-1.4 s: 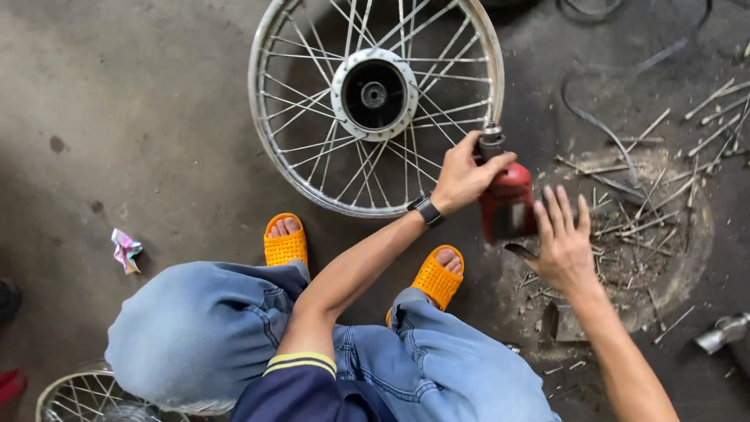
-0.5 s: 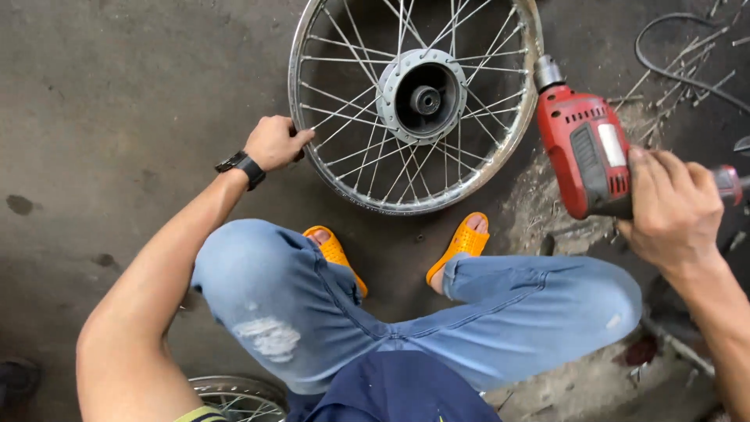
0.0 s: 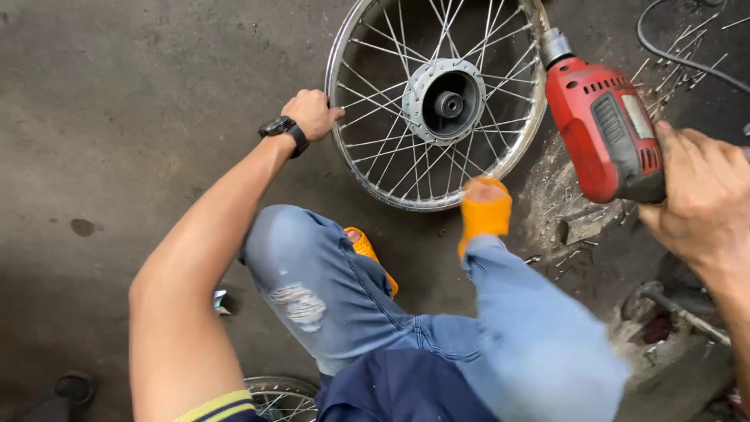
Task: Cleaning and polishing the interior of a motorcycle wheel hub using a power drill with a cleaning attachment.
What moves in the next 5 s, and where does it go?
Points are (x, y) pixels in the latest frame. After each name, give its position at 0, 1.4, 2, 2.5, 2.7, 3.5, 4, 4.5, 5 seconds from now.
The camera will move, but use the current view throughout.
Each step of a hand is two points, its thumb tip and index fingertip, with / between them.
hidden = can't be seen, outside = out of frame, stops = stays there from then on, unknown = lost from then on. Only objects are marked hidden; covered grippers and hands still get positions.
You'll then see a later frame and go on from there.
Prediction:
red power drill: (601, 129) (553, 160) (549, 159) (547, 157) (545, 153) (536, 141) stops
thin drill bit: (545, 20) (469, 115) (465, 116) (466, 115) (463, 113) hidden hidden hidden hidden
left hand: (342, 110)/(323, 119) (530, 135)/(534, 123) (523, 135)/(528, 122) (520, 130)/(525, 118) (520, 131)/(523, 115) (513, 114)/(521, 103) stops
right hand: (644, 180)/(664, 123) (590, 187)/(574, 143) (592, 187)/(571, 143) (590, 183)/(567, 138) (579, 178)/(565, 133) (595, 167)/(559, 116) (593, 163)/(552, 111) (594, 175)/(559, 118) (583, 171)/(558, 116)

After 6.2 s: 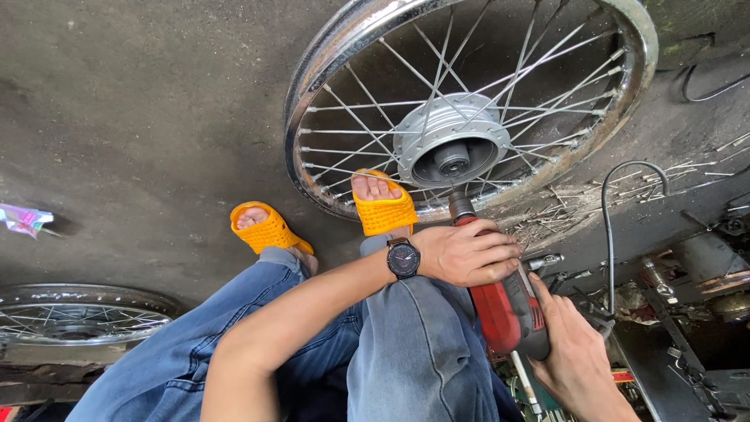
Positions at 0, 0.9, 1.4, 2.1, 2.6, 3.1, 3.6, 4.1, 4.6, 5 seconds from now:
spoked motorcycle wheel: (454, 127) (454, 127) (454, 127) (454, 127) (454, 127) (451, 146) (456, 156) stops
red power drill: (503, 300) (506, 296) (506, 296) (505, 297) (554, 350) (435, 333) outside outside (473, 406) (506, 344)
thin drill bit: hidden hidden hidden hidden hidden (350, 195) outside outside (514, 398) (537, 336)
left hand: (505, 272)/(517, 265) (503, 265)/(517, 260) (504, 266)/(515, 260) (501, 269)/(513, 260) (503, 379)/(577, 335) (213, 303)/(252, 273) (309, 378)/(314, 376) outside outside (545, 404)/(548, 396)
right hand: (527, 354)/(536, 276) (541, 351)/(541, 269) (541, 351)/(539, 270) (545, 359)/(537, 270) (562, 380)/(598, 337) (464, 378)/(490, 377) outside outside (484, 361)/(497, 356) (500, 295)/(521, 299)

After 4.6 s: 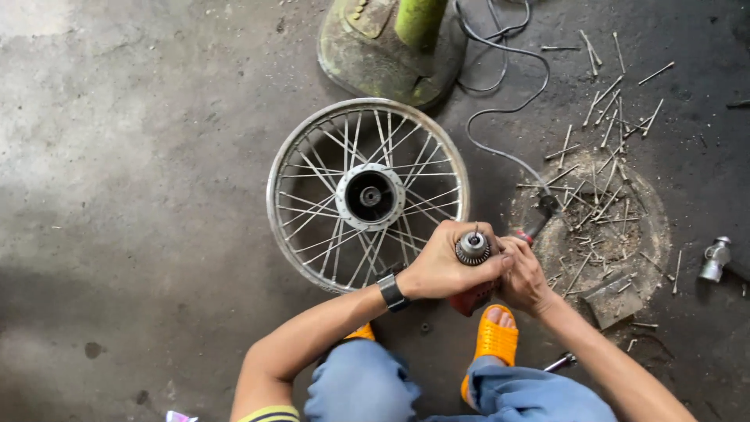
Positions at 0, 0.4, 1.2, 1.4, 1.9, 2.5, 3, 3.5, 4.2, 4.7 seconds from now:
red power drill: (473, 281) (546, 261) (539, 225) (536, 226) (534, 222) (531, 217) (519, 206) (523, 210) (519, 212) (516, 215)
metal chuck key: hidden hidden hidden hidden hidden (633, 233) (573, 218) (535, 209) (529, 216) (525, 215)
thin drill bit: (476, 232) (554, 226) (522, 209) (519, 209) (522, 206) (518, 201) (500, 194) (508, 210) stops
left hand: (505, 263)/(494, 263) (611, 251)/(602, 242) (546, 209)/(538, 209) (543, 211)/(536, 209) (535, 214)/(533, 201) (525, 214)/(526, 195) (518, 206)/(502, 190) (527, 220)/(519, 200) (502, 215)/(509, 198) (497, 211)/(508, 201)
right hand: (494, 267)/(489, 248) (536, 253)/(543, 233) (572, 243)/(578, 239) (566, 242)/(573, 234) (577, 237)/(581, 236) (629, 223)/(627, 223) (574, 222)/(576, 218) (533, 212)/(535, 207) (528, 217)/(525, 213) (522, 214)/(520, 212)

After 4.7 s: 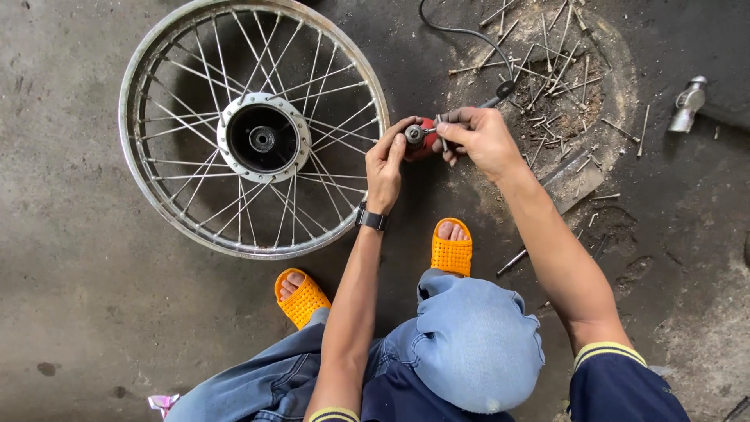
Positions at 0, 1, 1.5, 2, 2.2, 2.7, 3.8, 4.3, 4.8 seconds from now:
red power drill: (425, 135) (419, 137) (417, 135) (410, 123) (412, 122) (421, 128) (417, 125) (416, 131) (422, 126)
metal chuck key: (437, 131) (432, 140) (432, 140) (412, 135) (413, 135) (439, 133) (429, 127) (421, 129) (437, 138)
left hand: (400, 136)/(413, 118) (389, 134)/(429, 150) (378, 127)/(419, 145) (374, 103)/(412, 133) (375, 104)/(415, 132) (424, 147)/(402, 124) (408, 136)/(409, 122) (407, 137)/(407, 123) (426, 152)/(425, 135)
right hand: (436, 129)/(435, 126) (466, 83)/(467, 75) (535, 74)/(540, 63) (417, 131)/(409, 122) (419, 128)/(414, 122) (441, 145)/(444, 130) (418, 130)/(423, 132) (418, 129)/(415, 124) (438, 129)/(450, 159)

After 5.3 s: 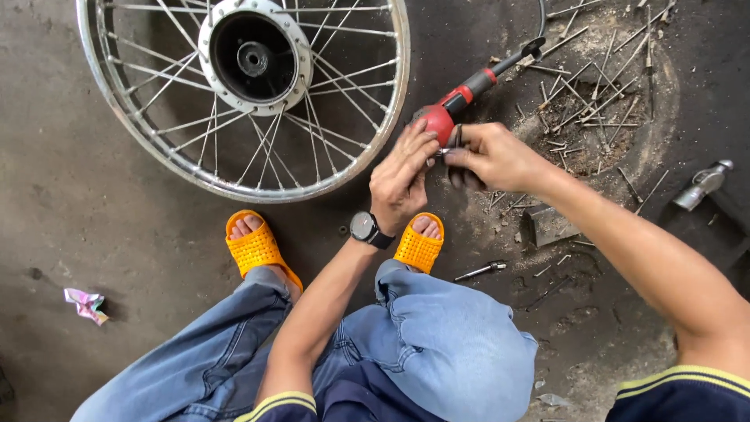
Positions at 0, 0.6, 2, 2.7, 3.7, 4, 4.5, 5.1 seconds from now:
red power drill: (435, 123) (423, 120) stops
metal chuck key: (451, 148) (426, 131) (420, 124) (311, 166) hidden hidden hidden hidden
left hand: (431, 157)/(439, 143) (410, 127)/(415, 113) (395, 128)/(399, 121) (310, 185)/(306, 191) unknown
right hand: (444, 156)/(446, 164) (444, 120)/(417, 100) (435, 120)/(420, 82) (465, 136)/(451, 115) unknown

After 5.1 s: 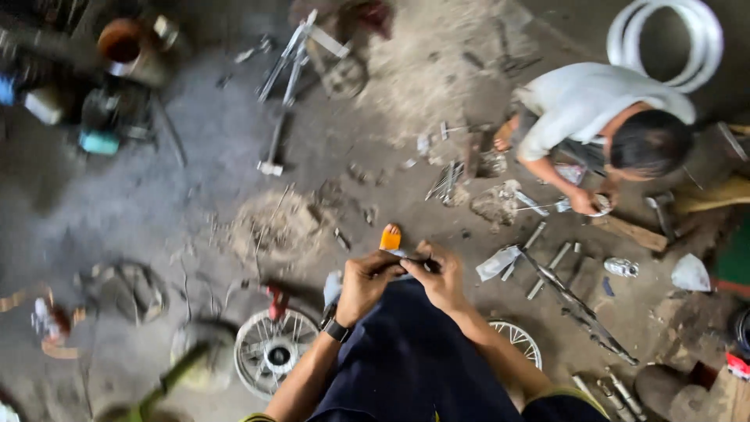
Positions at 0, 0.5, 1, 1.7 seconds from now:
thin drill bit: (404, 260) (467, 45) outside outside
left hand: (403, 264)/(405, 260) (472, 45)/(475, 40) outside outside
right hand: (405, 258)/(411, 264) (495, 56)/(496, 65) outside/(537, 9) outside

